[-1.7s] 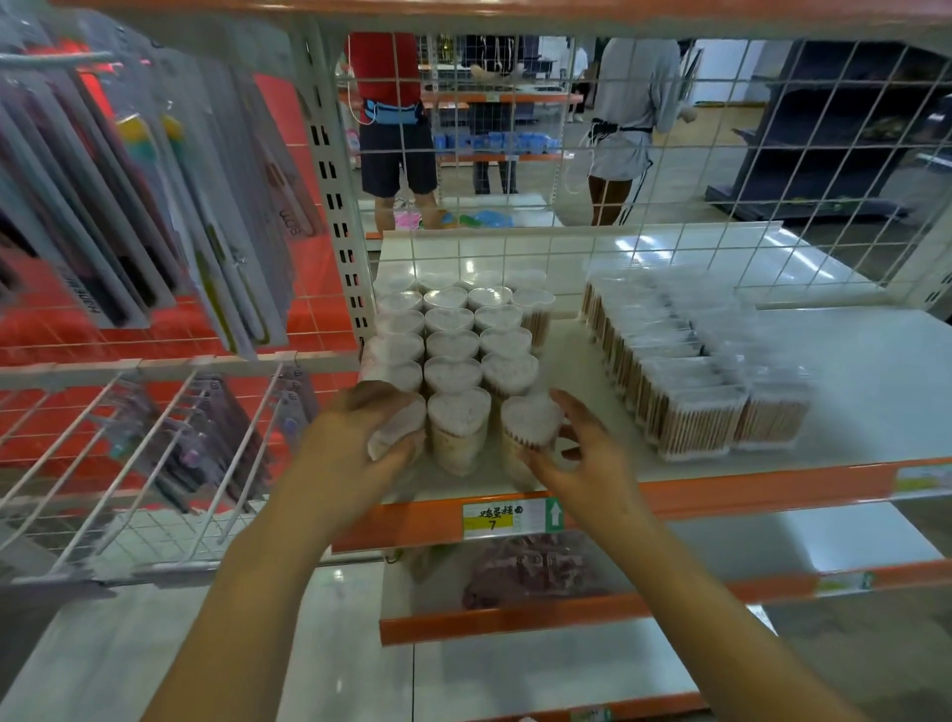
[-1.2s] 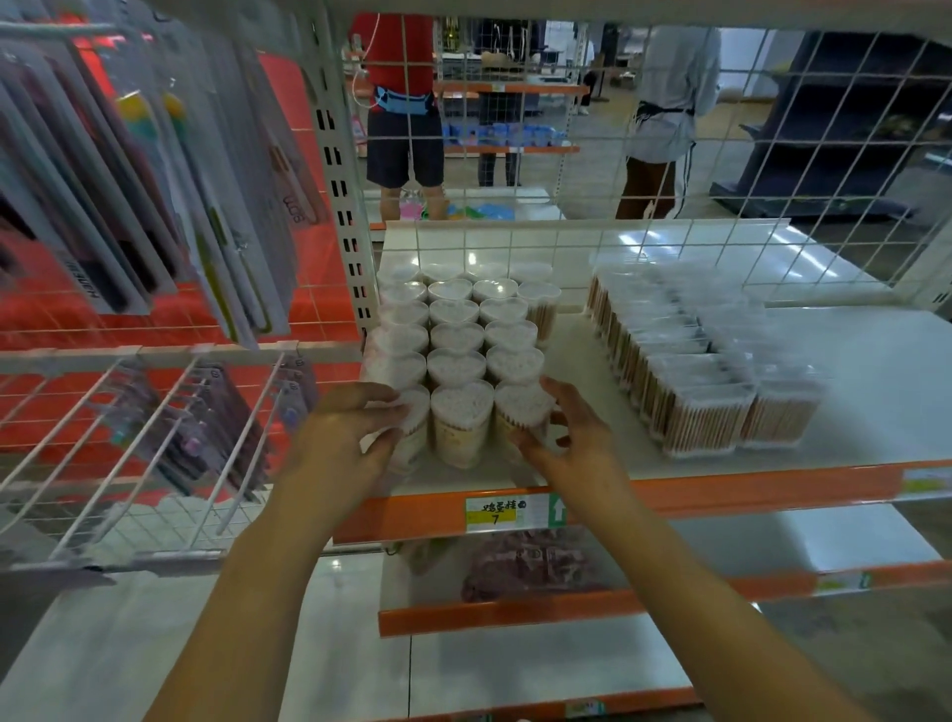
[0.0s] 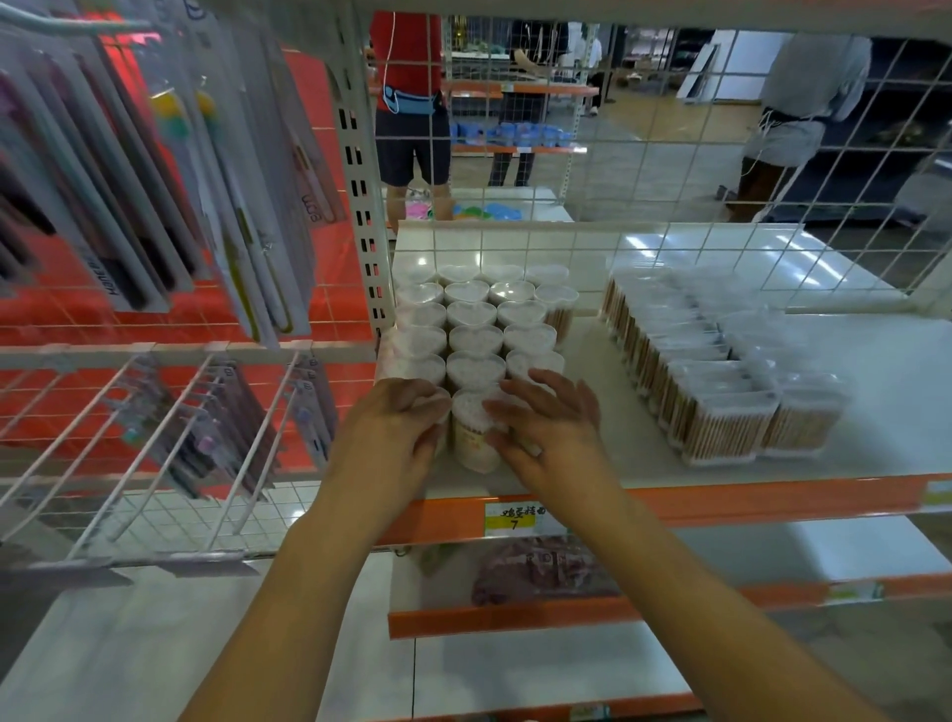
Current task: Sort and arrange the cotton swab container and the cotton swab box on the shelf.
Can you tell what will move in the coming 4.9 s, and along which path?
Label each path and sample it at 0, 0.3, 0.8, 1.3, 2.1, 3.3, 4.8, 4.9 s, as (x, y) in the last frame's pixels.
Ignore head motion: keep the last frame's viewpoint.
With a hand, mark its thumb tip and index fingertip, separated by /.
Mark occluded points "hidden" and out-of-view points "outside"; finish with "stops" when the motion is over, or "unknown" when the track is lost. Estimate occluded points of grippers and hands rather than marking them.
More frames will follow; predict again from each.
left hand: (433, 425)/(442, 415) (443, 414)/(440, 400) (429, 388)/(427, 366) (431, 383)/(428, 366) (443, 359)/(426, 375) (456, 300)/(458, 288) (418, 281)/(424, 291) (418, 281)/(424, 292)
right hand: (489, 429)/(488, 414) (486, 406)/(488, 393) (450, 383)/(440, 368) (456, 378)/(449, 368) (459, 358)/(454, 352) (466, 293)/(479, 297) (473, 275)/(504, 305) (477, 272)/(503, 307)

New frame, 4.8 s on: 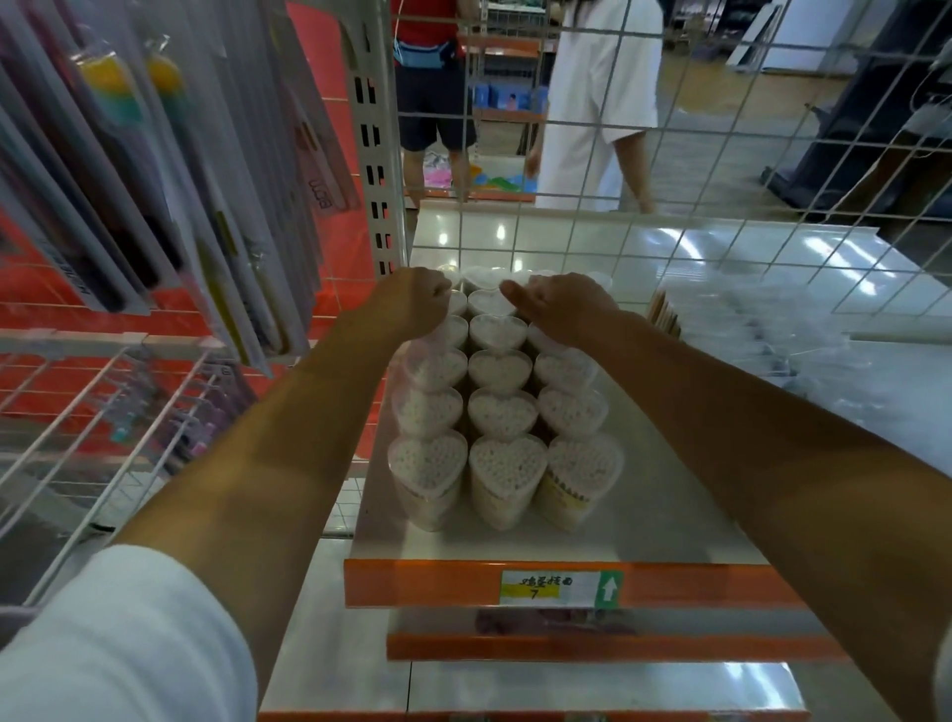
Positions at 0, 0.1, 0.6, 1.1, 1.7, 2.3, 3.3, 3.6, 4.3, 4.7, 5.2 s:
heart-shaped cotton swab container: (598, 330) (598, 330) (598, 330) (598, 330) (598, 330) (598, 330) (594, 331) (593, 330) (695, 355) (743, 395) (695, 332)
left hand: (439, 285)/(445, 300) (438, 286)/(445, 301) (433, 349)/(451, 323) (433, 456)/(440, 427) (444, 503)/(442, 462) (447, 485)/(447, 464) (569, 335)/(565, 321) (576, 327)/(570, 313) (668, 335)/(669, 327) (792, 416)/(754, 372) (736, 360)/(680, 297)
right hand: (503, 285)/(537, 321) (508, 281)/(534, 321) (547, 366)/(543, 355) (595, 468)/(573, 445) (498, 513)/(496, 455) (508, 500)/(501, 461) (601, 331)/(605, 298) (618, 322)/(610, 311) (723, 323)/(742, 295) (819, 338)/(745, 303) (718, 323)/(728, 250)

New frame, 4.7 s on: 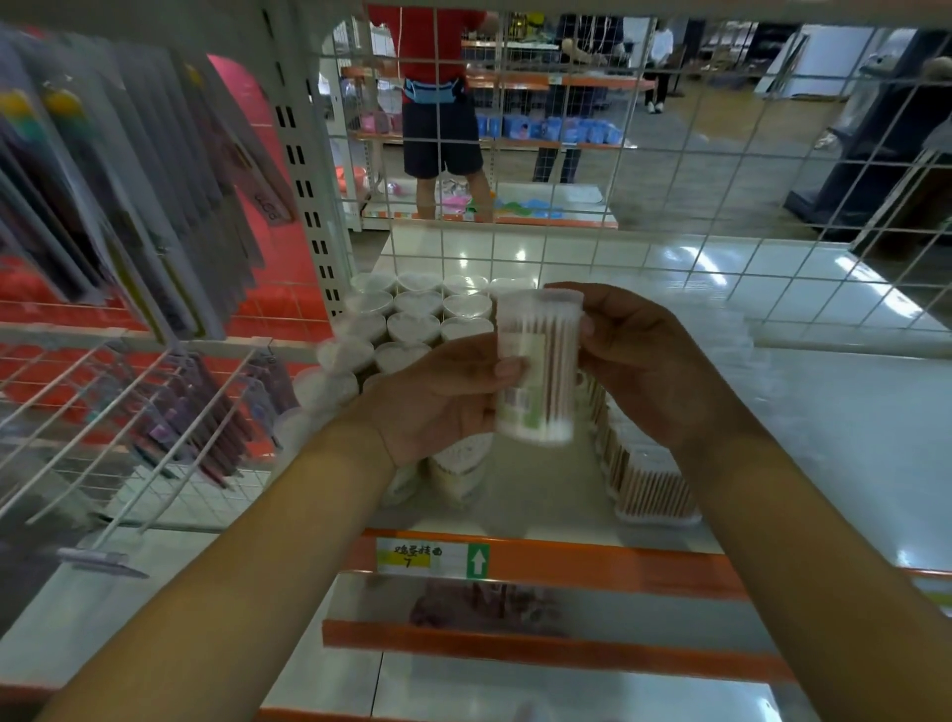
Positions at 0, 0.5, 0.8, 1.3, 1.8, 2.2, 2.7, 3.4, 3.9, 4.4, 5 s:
heart-shaped cotton swab container: (537, 366) (530, 318) (533, 316) (520, 338) (510, 329) stops
green-labelled cotton swab pack: (656, 488) (656, 488) (656, 488) (656, 488) (656, 488) (656, 488) (656, 488) (656, 488) (656, 488) (676, 490) (674, 495)
left hand: (533, 373)/(569, 351) (563, 343)/(522, 288) (554, 339)/(517, 286) (473, 309)/(489, 284) (464, 316)/(469, 316) (464, 319)/(471, 318) (474, 309)/(482, 292) (504, 419)/(520, 373) (638, 475)/(632, 445) (657, 461)/(650, 414) (655, 498)/(646, 462)
right hand: (577, 312)/(541, 286) (527, 306)/(552, 245) (521, 315)/(542, 266) (512, 337)/(527, 301) (509, 329)/(516, 299) (511, 329)/(515, 299) (515, 329)/(520, 291) (518, 417)/(518, 366) (675, 458)/(659, 417) (722, 464)/(709, 402) (720, 503)/(701, 464)

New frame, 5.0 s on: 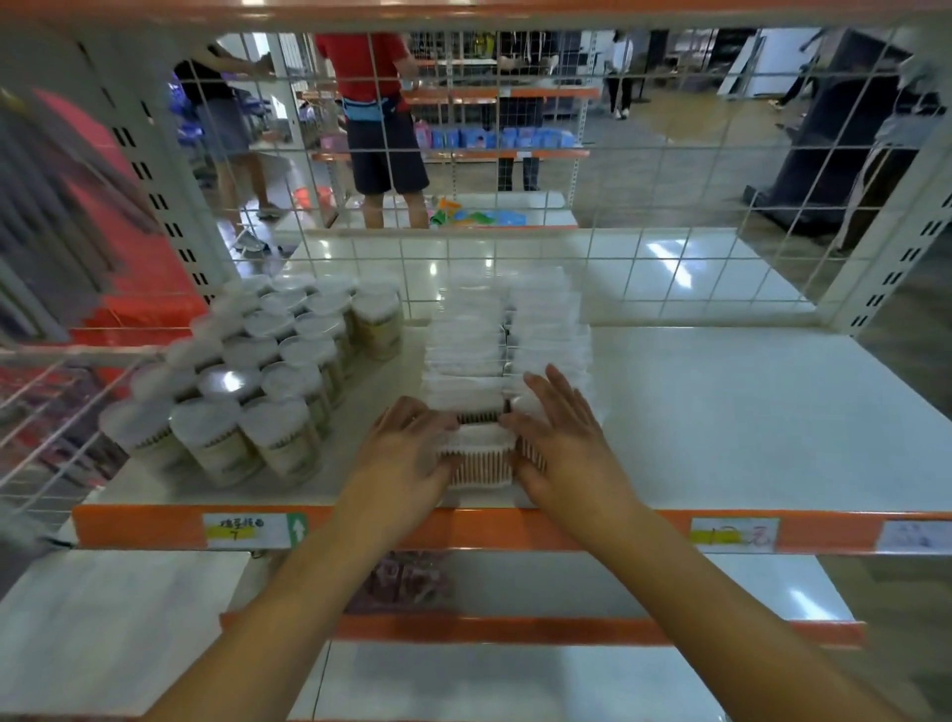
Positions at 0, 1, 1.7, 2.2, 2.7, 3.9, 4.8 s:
green-labelled cotton swab pack: (476, 456) (517, 444) (508, 423) (525, 421) (530, 449) (509, 434) (474, 427)
left hand: (452, 459)/(453, 428) (506, 482)/(501, 431) (506, 444)/(488, 409) (541, 464)/(528, 431) (508, 463)/(489, 422) (500, 490)/(466, 397) (461, 431)/(457, 377)
right hand: (514, 460)/(506, 427) (536, 429)/(546, 388) (532, 415)/(531, 401) (509, 428)/(513, 401) (524, 445)/(525, 414) (538, 465)/(557, 377) (533, 438)/(514, 382)

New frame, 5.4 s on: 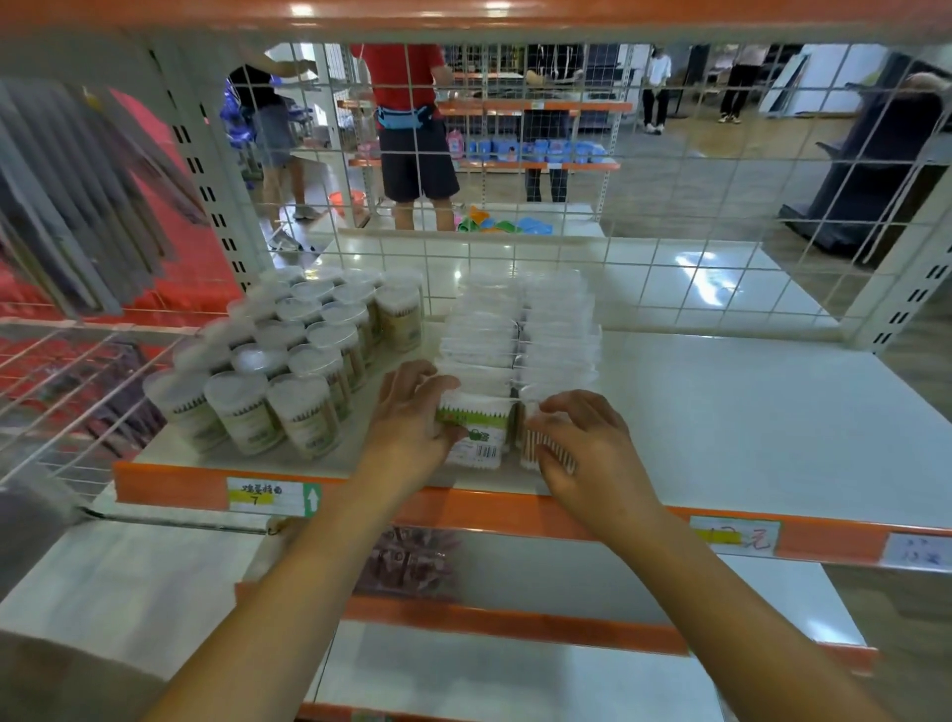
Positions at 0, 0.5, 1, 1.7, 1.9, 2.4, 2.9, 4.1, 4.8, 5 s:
green-labelled cotton swab pack: (473, 430) (478, 433) (482, 430) (496, 431) (492, 440) (492, 440) (492, 440) (492, 440) (492, 440) (475, 434)
green-labelled cotton swab pack: (550, 438) (550, 438) (555, 439) (560, 440) (561, 424) (557, 421) (560, 410) (552, 405) (563, 405) (557, 432)
left hand: (461, 425)/(452, 376) (461, 445)/(467, 400) (508, 433)/(511, 409) (522, 412)/(524, 365) (542, 420)/(533, 345) (533, 437)/(540, 395) (548, 428)/(541, 390) (527, 416)/(524, 374) (457, 388)/(456, 358) (462, 419)/(472, 384)
right hand: (541, 443)/(531, 424) (550, 446)/(537, 418) (571, 461)/(574, 408) (573, 440)/(566, 412) (564, 418)/(584, 378) (568, 398)/(595, 352) (591, 398)/(609, 374) (586, 388)/(587, 353) (592, 384)/(596, 356) (583, 407)/(578, 384)

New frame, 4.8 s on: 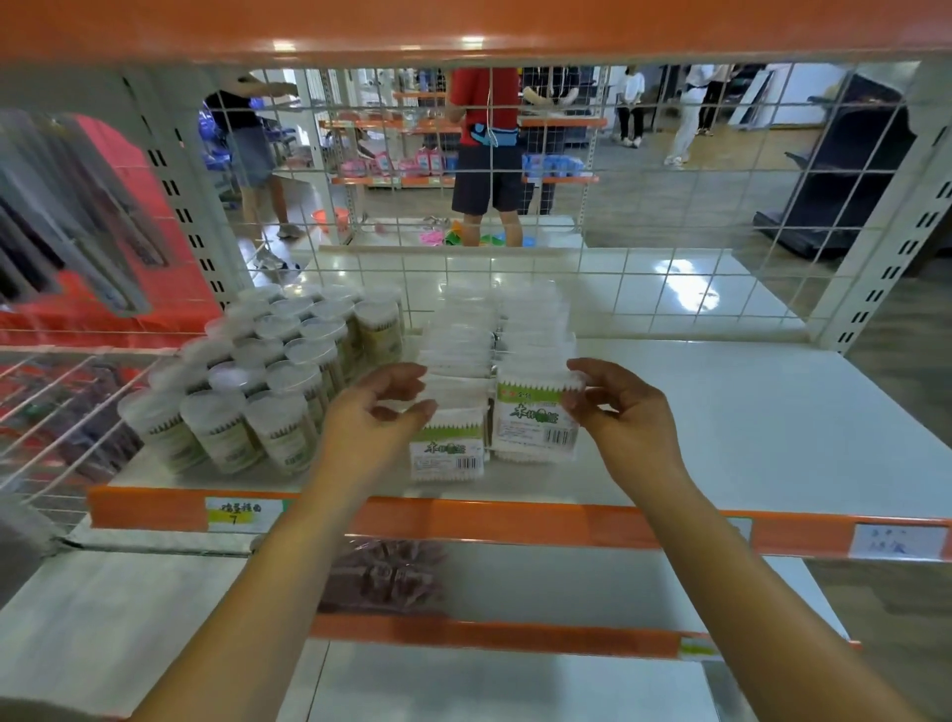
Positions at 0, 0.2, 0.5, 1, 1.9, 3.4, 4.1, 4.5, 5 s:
green-labelled cotton swab pack: (537, 412) (534, 439) (528, 444) (528, 445) (535, 447) stops
left hand: (432, 399)/(429, 369) (439, 429)/(448, 395) (436, 433)/(452, 411) (441, 438)/(403, 378) (468, 434)/(429, 374) (444, 326)/(447, 334) (447, 304)/(442, 318) (448, 294)/(461, 307) (453, 274)/(456, 304)
right hand: (563, 390)/(565, 363) (557, 413)/(552, 391) (550, 427)/(547, 403) (542, 433)/(585, 385) (522, 455)/(549, 392) (529, 320)/(553, 331) (533, 302)/(548, 320) (542, 296)/(548, 317) (535, 275)/(539, 303)

